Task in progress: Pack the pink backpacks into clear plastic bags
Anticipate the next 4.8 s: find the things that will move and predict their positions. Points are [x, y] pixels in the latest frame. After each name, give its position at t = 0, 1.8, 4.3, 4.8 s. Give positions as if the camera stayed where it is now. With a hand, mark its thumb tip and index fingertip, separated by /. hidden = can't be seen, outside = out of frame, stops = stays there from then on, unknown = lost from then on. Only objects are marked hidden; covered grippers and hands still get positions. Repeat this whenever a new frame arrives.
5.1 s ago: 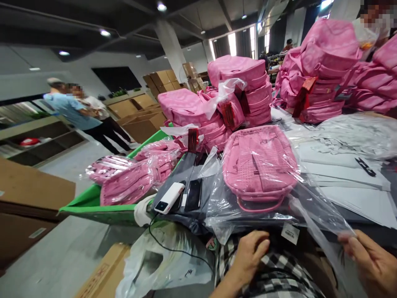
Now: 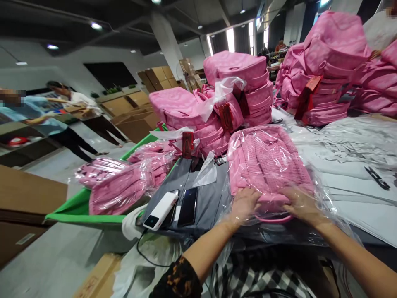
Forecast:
pink backpack: [267, 170] [274, 189] stops
clear plastic bag: [272, 182] [275, 207] [278, 207] [277, 200]
left hand: [260, 205]/[260, 198] [219, 254]/[213, 270] [211, 261]/[220, 251] [214, 226]/[217, 224]
right hand: [283, 203]/[276, 192] [383, 272]/[393, 278] unknown

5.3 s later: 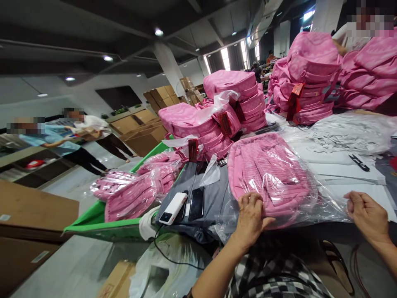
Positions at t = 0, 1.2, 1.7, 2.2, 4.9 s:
clear plastic bag: [274, 184] [267, 180] [268, 180] [269, 180] [265, 181]
left hand: [276, 219]/[266, 208] [268, 201]/[261, 208] [270, 200]/[261, 207] [266, 202]/[262, 208] [243, 201]/[241, 206]

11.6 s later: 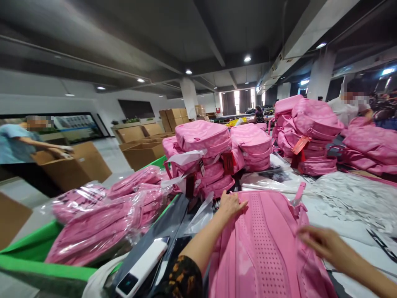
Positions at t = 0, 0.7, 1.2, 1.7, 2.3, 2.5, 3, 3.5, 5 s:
pink backpack: [267, 248] [271, 243] [267, 248] [260, 236] [265, 261] [262, 255] [262, 249] [259, 245] [257, 240]
left hand: [246, 204]/[240, 204] [286, 203]/[288, 207] unknown
right hand: [297, 226]/[299, 229] [302, 198]/[308, 204] [264, 193]/[272, 193] [263, 200]/[261, 192] [261, 209]/[261, 206] [258, 202]/[259, 200] [260, 225]/[253, 215] [262, 222]/[255, 213] [270, 214]/[265, 212]

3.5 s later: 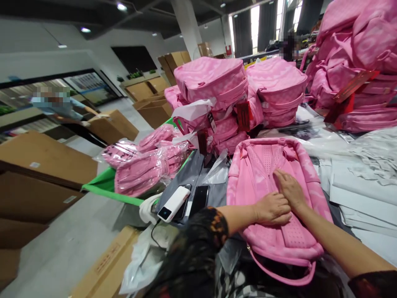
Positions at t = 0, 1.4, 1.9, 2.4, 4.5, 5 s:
pink backpack: [276, 199] [274, 194] [281, 224] stops
clear plastic bag with black print: hidden hidden [294, 137] [297, 138] [275, 185] [283, 184]
left hand: [296, 225]/[287, 217] [286, 182]/[278, 165] [282, 184]/[278, 165] [281, 184]/[277, 165] [257, 228]/[259, 226] [245, 198]/[244, 182]
right hand: [280, 179]/[272, 170] [290, 172]/[284, 169] [301, 134]/[303, 142] [294, 146]/[299, 147] [283, 219]/[287, 214] [273, 197]/[289, 191]

